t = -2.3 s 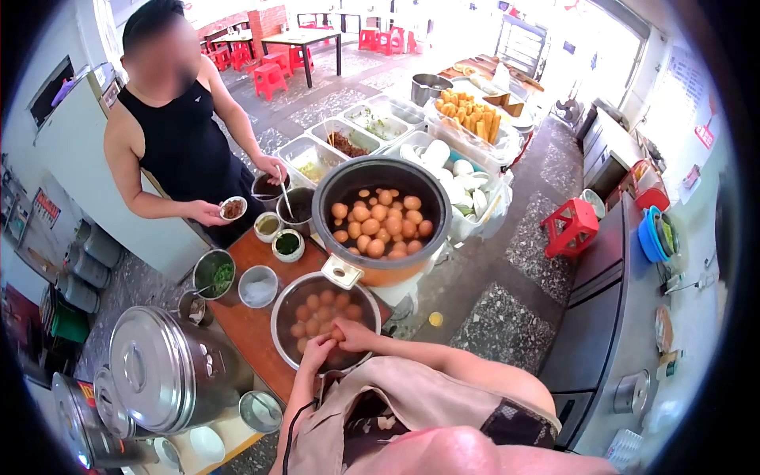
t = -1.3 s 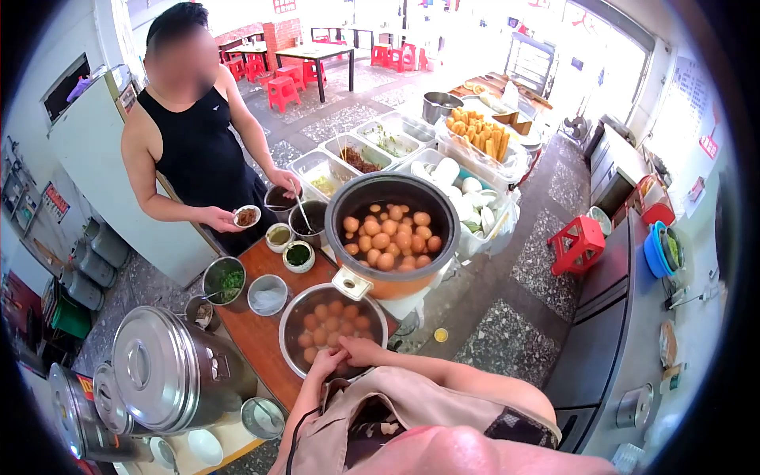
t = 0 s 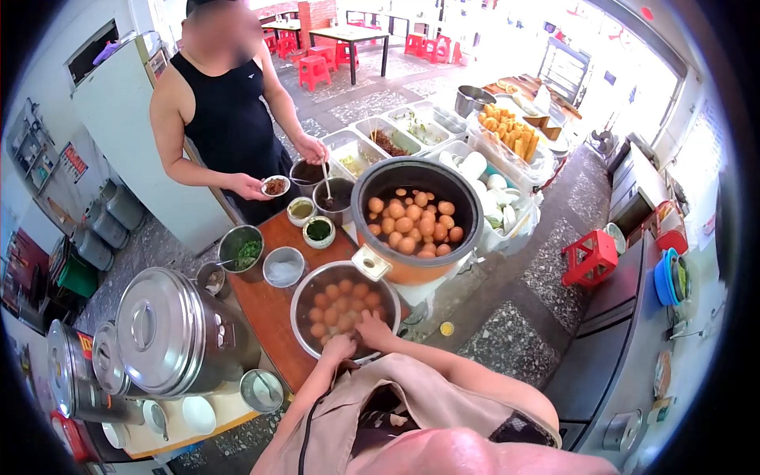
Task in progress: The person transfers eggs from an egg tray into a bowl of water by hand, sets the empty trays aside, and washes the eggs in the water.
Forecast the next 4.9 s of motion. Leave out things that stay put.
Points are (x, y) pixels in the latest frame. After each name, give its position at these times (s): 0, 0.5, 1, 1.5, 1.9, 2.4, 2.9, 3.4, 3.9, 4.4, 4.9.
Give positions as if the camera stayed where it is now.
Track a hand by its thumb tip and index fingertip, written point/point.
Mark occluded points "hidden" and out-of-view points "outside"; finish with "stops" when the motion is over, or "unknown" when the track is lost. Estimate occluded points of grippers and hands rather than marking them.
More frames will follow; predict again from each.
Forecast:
brown egg: hidden hidden hidden (344, 326) (380, 219) hidden hidden hidden hidden hidden hidden
left hand: (355, 341)/(353, 338) (355, 344)/(350, 342) (358, 348)/(357, 336) (334, 310)/(348, 313) (323, 319)/(325, 313) (337, 345)/(337, 336) (354, 345)/(345, 344) (348, 341)/(349, 340) (357, 340)/(347, 338) (345, 346)/(349, 338) (352, 342)/(348, 342)
right hand: (360, 334)/(359, 330) (357, 336)/(367, 334) (357, 329)/(364, 327) (346, 312)/(342, 322) (376, 223)/(385, 213) (367, 219)/(376, 213) (364, 342)/(358, 338) (369, 332)/(365, 331) (360, 337)/(360, 322) (365, 335)/(365, 331) (366, 338)/(365, 336)

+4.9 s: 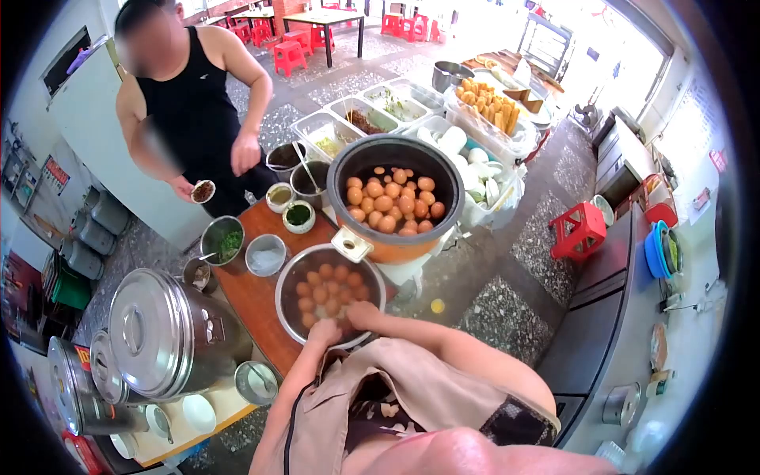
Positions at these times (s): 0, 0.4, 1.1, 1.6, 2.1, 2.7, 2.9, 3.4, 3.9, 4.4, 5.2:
brown egg: hidden hidden (329, 300) (374, 169) hidden hidden hidden hidden hidden hidden hidden
left hand: (339, 326)/(335, 327) (340, 332)/(341, 326) (316, 285)/(332, 289) (300, 315)/(294, 307) (326, 326)/(328, 319) (341, 340)/(336, 336) (341, 344)/(341, 336) (344, 332)/(336, 325) (339, 330)/(344, 321) (338, 319)/(335, 320) (299, 296)/(313, 296)
right hand: (353, 321)/(353, 319) (349, 320)/(353, 317) (333, 292)/(331, 300) (372, 174)/(378, 165) (367, 178)/(371, 166) (346, 334)/(337, 331) (348, 333)/(346, 328) (341, 326)/(350, 316) (353, 324)/(345, 322) (354, 323)/(346, 314) (351, 275)/(330, 294)

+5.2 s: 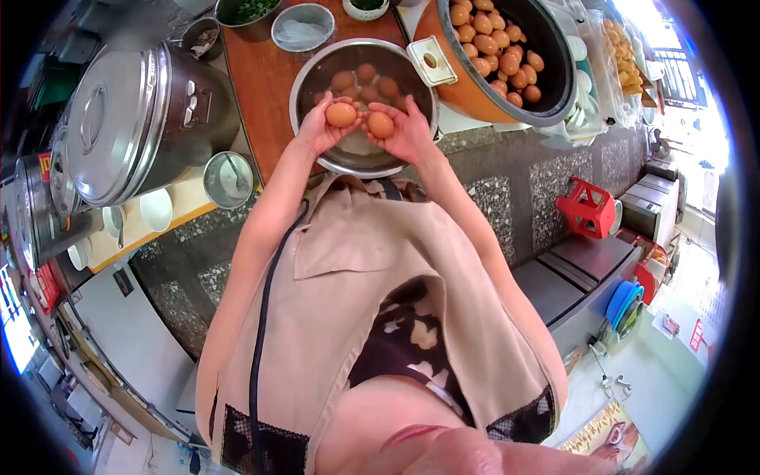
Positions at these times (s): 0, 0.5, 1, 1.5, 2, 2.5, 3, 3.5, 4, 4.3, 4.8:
brown egg: (341, 114) (400, 109) (508, 13) hidden hidden hidden hidden hidden hidden hidden hidden
brown egg: hidden hidden hidden hidden (366, 121) (362, 137) hidden hidden hidden hidden (345, 122)
left hand: (328, 92)/(348, 99) (357, 100)/(355, 99) (340, 136)/(342, 119) (349, 154)/(347, 140) (370, 123)/(369, 115) (367, 121)/(363, 139) (351, 144)/(355, 138) (362, 156)/(356, 145) (363, 149)/(360, 147) (354, 152)/(354, 144) (346, 103)/(355, 110)
right hand: (409, 97)/(372, 106) (400, 119)/(398, 111) (501, 11)/(515, 14) (515, 33)/(527, 30) (383, 106)/(379, 131) (368, 122)/(376, 129) (380, 143)/(381, 141) (361, 145)/(370, 129) (369, 153)/(366, 145) (371, 134)/(378, 130) (385, 95)/(376, 112)

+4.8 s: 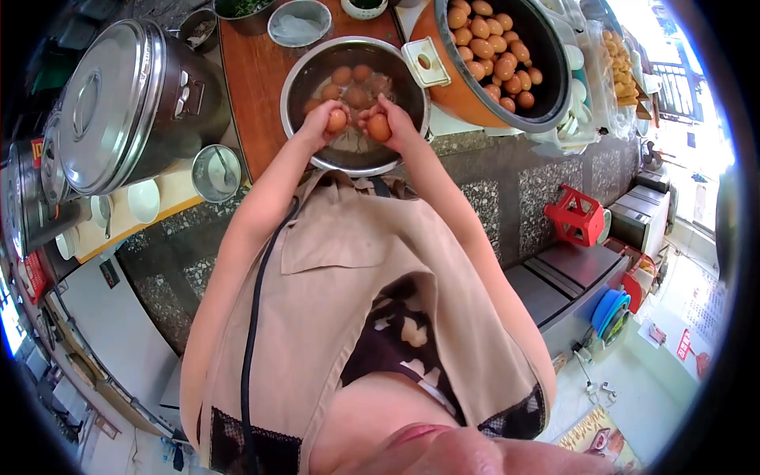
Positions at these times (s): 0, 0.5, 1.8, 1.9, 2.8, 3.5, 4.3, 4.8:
brown egg: (336, 120) (400, 99) (380, 115) (381, 116) hidden (370, 116) stops
brown egg: (379, 127) (420, 129) (390, 144) (391, 145) (356, 138) (383, 146) (374, 144) (376, 143)
left hand: (337, 100)/(346, 108) (351, 87)/(371, 94) (376, 115)/(390, 97) (372, 115)/(388, 96) (356, 97)/(361, 91) (361, 116)/(375, 97) (364, 114)/(375, 95) (359, 105)/(370, 95)
right hand: (377, 94)/(367, 111) (414, 91)/(392, 102) (396, 96)/(372, 114) (396, 98)/(373, 116) (364, 94)/(341, 99) (381, 95)/(359, 121) stops

